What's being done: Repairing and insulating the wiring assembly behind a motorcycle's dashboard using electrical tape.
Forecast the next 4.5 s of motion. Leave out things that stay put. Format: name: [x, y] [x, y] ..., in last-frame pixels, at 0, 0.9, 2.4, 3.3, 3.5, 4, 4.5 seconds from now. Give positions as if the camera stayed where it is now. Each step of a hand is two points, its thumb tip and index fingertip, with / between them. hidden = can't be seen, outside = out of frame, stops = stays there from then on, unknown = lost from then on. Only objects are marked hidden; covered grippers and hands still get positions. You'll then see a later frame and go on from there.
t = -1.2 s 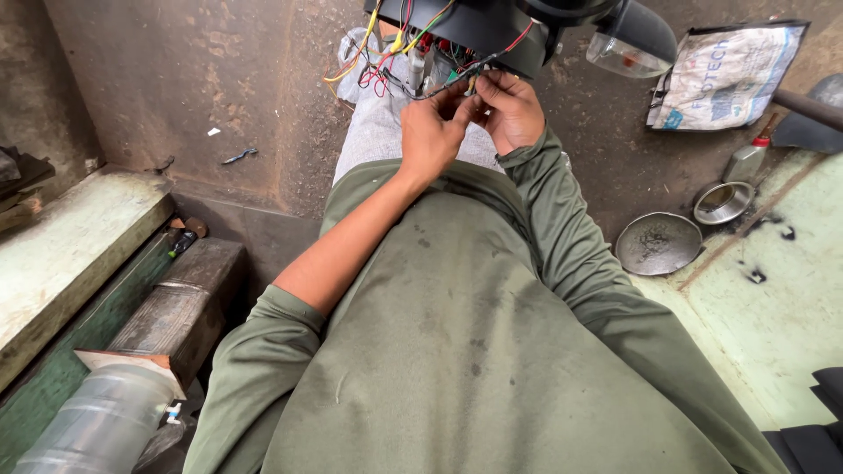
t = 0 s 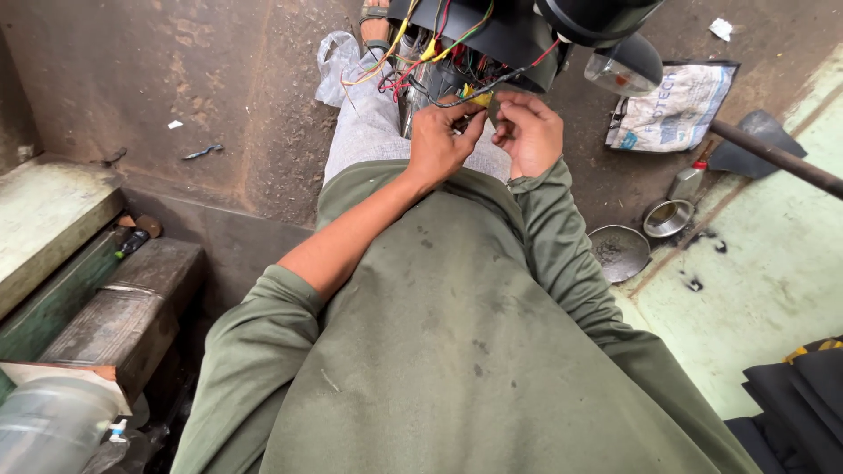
wire bundle with yellow connector: [478, 99] [475, 99] [492, 102] [471, 93] [476, 95] [489, 96] [498, 103]
right hand: [509, 101]/[496, 97] [486, 89]/[483, 95] [506, 100]/[496, 99] [496, 97]/[500, 95] [495, 95]/[499, 91] [495, 99]/[508, 98] [496, 113]/[511, 117]

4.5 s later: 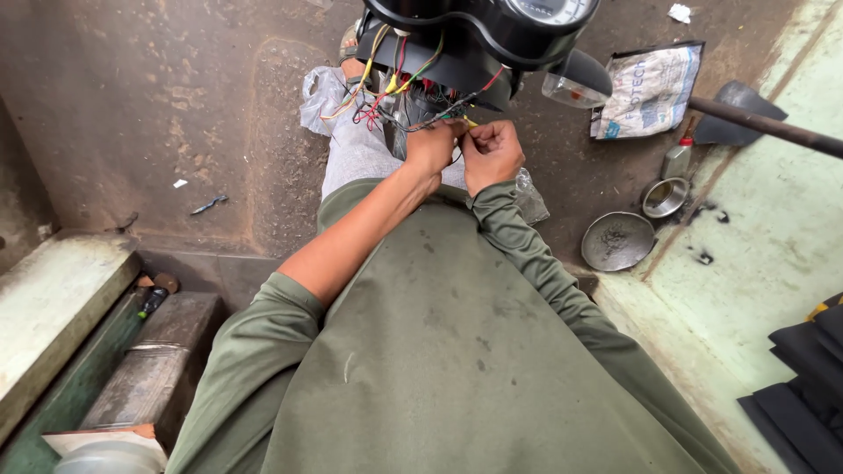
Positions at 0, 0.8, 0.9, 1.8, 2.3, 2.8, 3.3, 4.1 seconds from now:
left hand: [463, 122]/[462, 130] [463, 123]/[462, 123] [461, 125]/[463, 122] [457, 118]/[462, 121] [454, 126]/[449, 122] [451, 135]/[451, 124] [439, 145]/[430, 131] [408, 165]/[401, 158]
right hand: [467, 132]/[481, 133] [468, 131]/[469, 115] [467, 133]/[466, 120] [469, 133]/[474, 120] [458, 127]/[459, 119] [464, 129]/[461, 111] [475, 128]/[474, 122] [458, 177]/[460, 168]

